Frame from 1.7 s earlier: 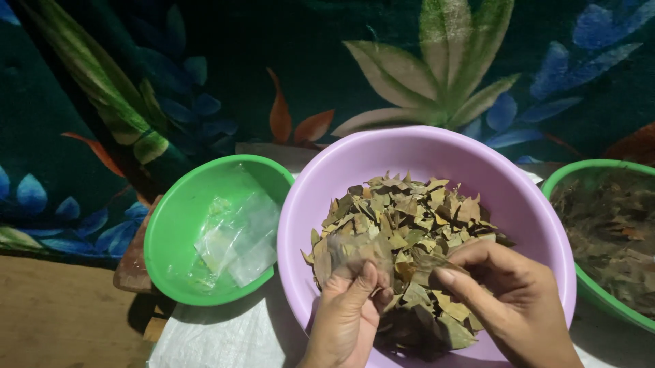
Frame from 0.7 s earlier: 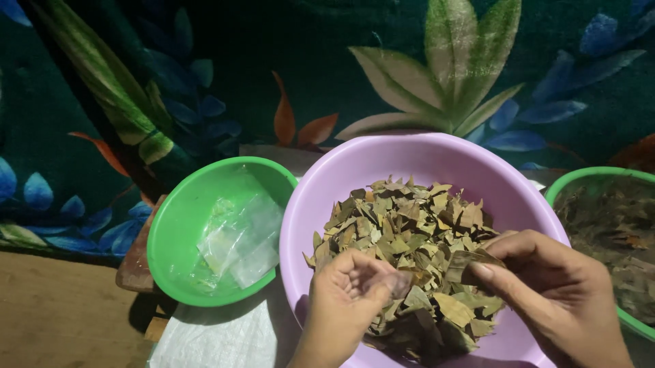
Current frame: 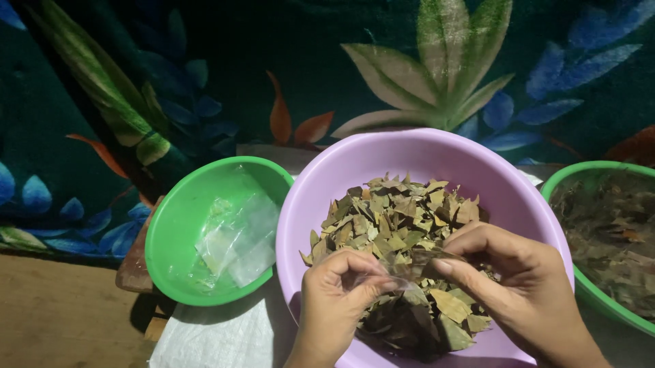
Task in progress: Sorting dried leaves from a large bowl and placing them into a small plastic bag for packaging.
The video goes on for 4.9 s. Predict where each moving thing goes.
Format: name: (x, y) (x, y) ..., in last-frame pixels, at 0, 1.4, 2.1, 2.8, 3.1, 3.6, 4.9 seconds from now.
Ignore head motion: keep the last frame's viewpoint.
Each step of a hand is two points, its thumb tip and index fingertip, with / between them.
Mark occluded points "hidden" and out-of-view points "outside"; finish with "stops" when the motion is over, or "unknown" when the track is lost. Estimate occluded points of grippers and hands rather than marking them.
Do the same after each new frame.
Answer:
small clear plastic bag: (387, 284) (367, 286) (372, 295) (348, 288) (355, 275) (371, 287) (352, 291)
bunch of dried leaves: (422, 264) (395, 273) (394, 287) hidden hidden hidden hidden
pinch of dried leaves: hidden hidden hidden hidden hidden (445, 253) (382, 271)
left hand: (398, 281)/(382, 277) (399, 286)/(384, 272) (382, 284)/(369, 280) (370, 275)/(371, 264) (375, 282)/(379, 278) (381, 279)/(385, 280) (389, 287)/(390, 275)
right hand: (437, 267)/(440, 269) (415, 272)/(415, 264) (419, 275)/(417, 277) (403, 278)/(379, 262) (451, 308)/(437, 283) (449, 248)/(442, 242) (391, 272)/(381, 271)

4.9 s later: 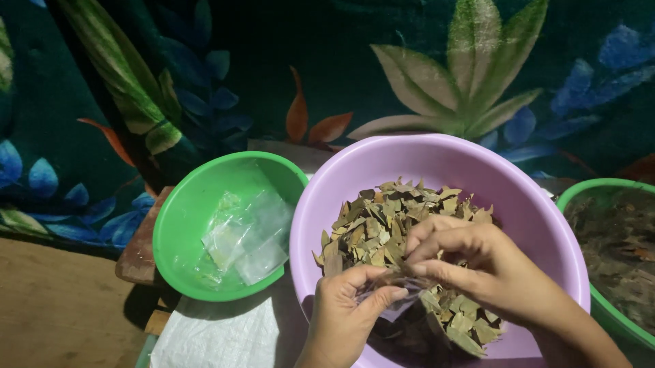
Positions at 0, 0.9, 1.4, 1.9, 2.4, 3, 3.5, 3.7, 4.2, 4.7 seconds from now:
small clear plastic bag: (395, 291) (420, 277) (651, 208) hidden hidden (610, 195) stops
bunch of brown and green dried leaves: hidden hidden (425, 272) (425, 272) (425, 272) (427, 280) (429, 290) (424, 277) (426, 290) (434, 291)
left hand: (405, 290)/(405, 278) (402, 301)/(386, 249) (388, 307)/(377, 273) (389, 308)/(380, 275) (394, 306)/(384, 277) (399, 310)/(392, 283) (429, 308)/(425, 278) (418, 294)/(417, 284) (416, 287)/(400, 280) (406, 287)/(420, 265)
right hand: (410, 275)/(400, 274) (438, 269)/(440, 270) outside (626, 202)/(629, 182) (586, 207)/(587, 198) (432, 268)/(434, 271) (448, 292)/(449, 297) (442, 297)/(435, 292) (441, 297)/(433, 269) (449, 295)/(447, 285)

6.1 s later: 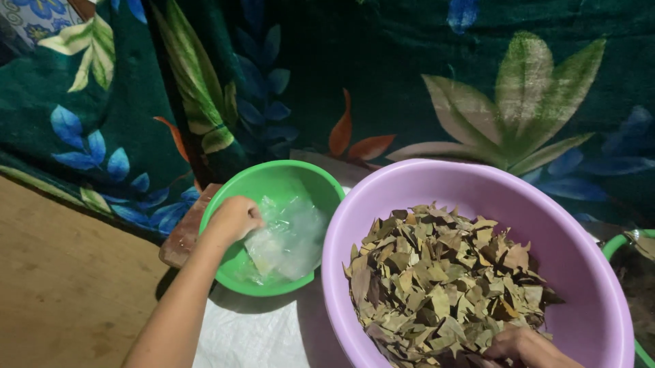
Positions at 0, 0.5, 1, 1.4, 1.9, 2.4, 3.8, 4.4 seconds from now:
small clear plastic bag: (268, 217) (273, 215) (420, 283) (419, 282) (430, 280) (438, 292) (427, 286) (435, 297)
bunch of brown and green dried leaves: (481, 359) (483, 362) (483, 251) (479, 251) (478, 253) (475, 263) (442, 274) hidden
left hand: (258, 225)/(257, 224) (276, 192)/(278, 194) (435, 277)/(420, 263) (419, 268)/(435, 252) (428, 269)/(423, 270) (435, 278)/(438, 282) (444, 284)/(434, 268) (443, 293)/(440, 275)
right hand: outside/(486, 360) (489, 365)/(487, 359) (490, 262)/(491, 227) (485, 248)/(490, 202) (480, 250)/(481, 237) (480, 256)/(482, 249) (455, 274)/(453, 275) (452, 275)/(441, 285)

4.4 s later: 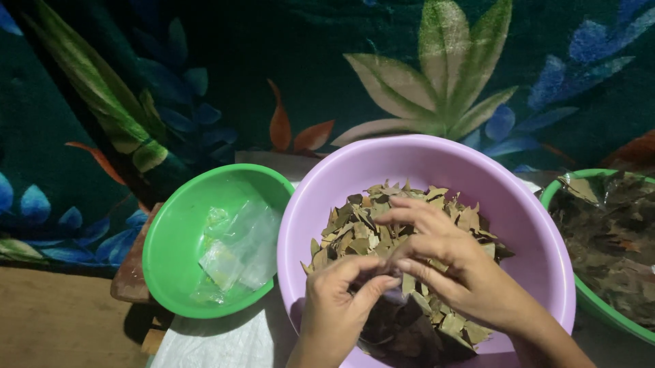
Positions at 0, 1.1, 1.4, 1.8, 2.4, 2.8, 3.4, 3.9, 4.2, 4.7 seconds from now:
small clear plastic bag: (387, 286) (372, 278) (370, 287) (373, 284) (372, 286) (373, 282) (373, 284) (371, 280) (343, 289) (338, 293)
dried leaf pieces: hidden (404, 236) (401, 239) (389, 257) (380, 270) (406, 235) (386, 266) (395, 263) (379, 253) (395, 258)
left hand: (396, 279)/(391, 261) (356, 275)/(371, 268) (371, 278)/(348, 235) (373, 280)/(343, 233) (371, 278)/(351, 231) (367, 274)/(342, 226) (369, 280)/(334, 230) (363, 280)/(332, 231) (337, 267)/(333, 224) (351, 265)/(368, 232)
right hand: (398, 262)/(391, 273) (410, 234)/(410, 233) (410, 239)/(406, 226) (404, 253)/(403, 249) (384, 268)/(373, 266) (411, 238)/(412, 237) (396, 268)/(401, 263) (403, 264)/(408, 263) (390, 258)/(392, 249) (409, 261)/(408, 257)

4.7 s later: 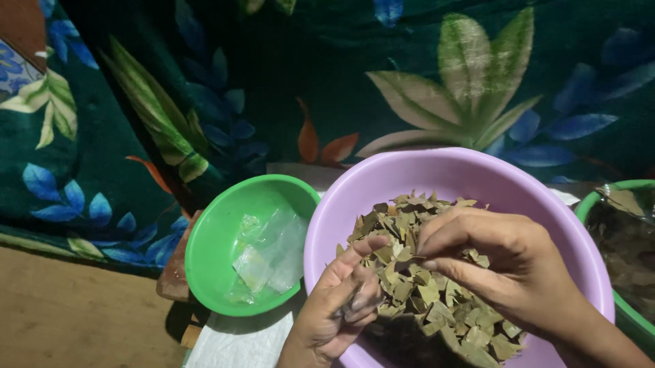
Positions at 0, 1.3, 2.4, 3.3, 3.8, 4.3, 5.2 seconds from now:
small clear plastic bag: (358, 296) (409, 290) (406, 293) (406, 293) (395, 296) (410, 314) (640, 212)
dried leaf pieces: (409, 263) (483, 282) (439, 284) (423, 280) hidden hidden hidden
left hand: (370, 270)/(388, 240) (414, 297)/(403, 282) (392, 291)/(390, 289) (415, 303)/(396, 261) (414, 305)/(371, 240) (415, 310)/(417, 308) (396, 312)/(389, 292)
right hand: (422, 266)/(421, 262) (501, 292)/(492, 286) (457, 292)/(457, 287) (436, 275)/(440, 266) (426, 305)/(406, 301) (428, 311)/(431, 281) (650, 204)/(644, 204)

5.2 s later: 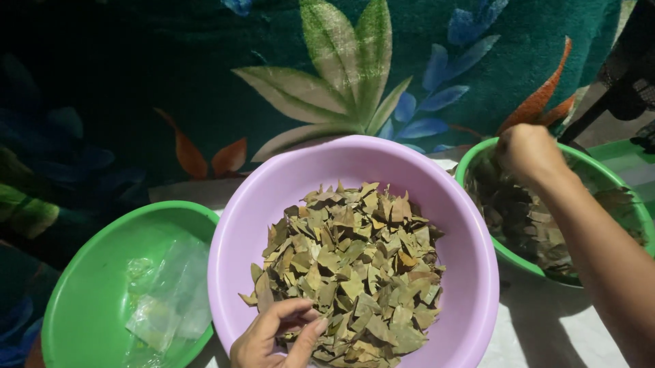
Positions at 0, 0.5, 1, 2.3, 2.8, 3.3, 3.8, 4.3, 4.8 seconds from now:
small clear plastic bag: (501, 164) (498, 162) (512, 154) (508, 146) (517, 135) (550, 135) (531, 144) (510, 158) hidden
left hand: (323, 323)/(313, 303) (263, 350)/(258, 319) (213, 365)/(202, 335) outside/(201, 343) unknown
right hand: (506, 155)/(503, 157) (499, 156)/(505, 149) (521, 151)/(518, 134) (506, 142)/(504, 131) (539, 141)/(529, 134) (559, 127)/(551, 118) (551, 144)/(552, 139) (527, 148)/(530, 151) (410, 225)/(400, 200)

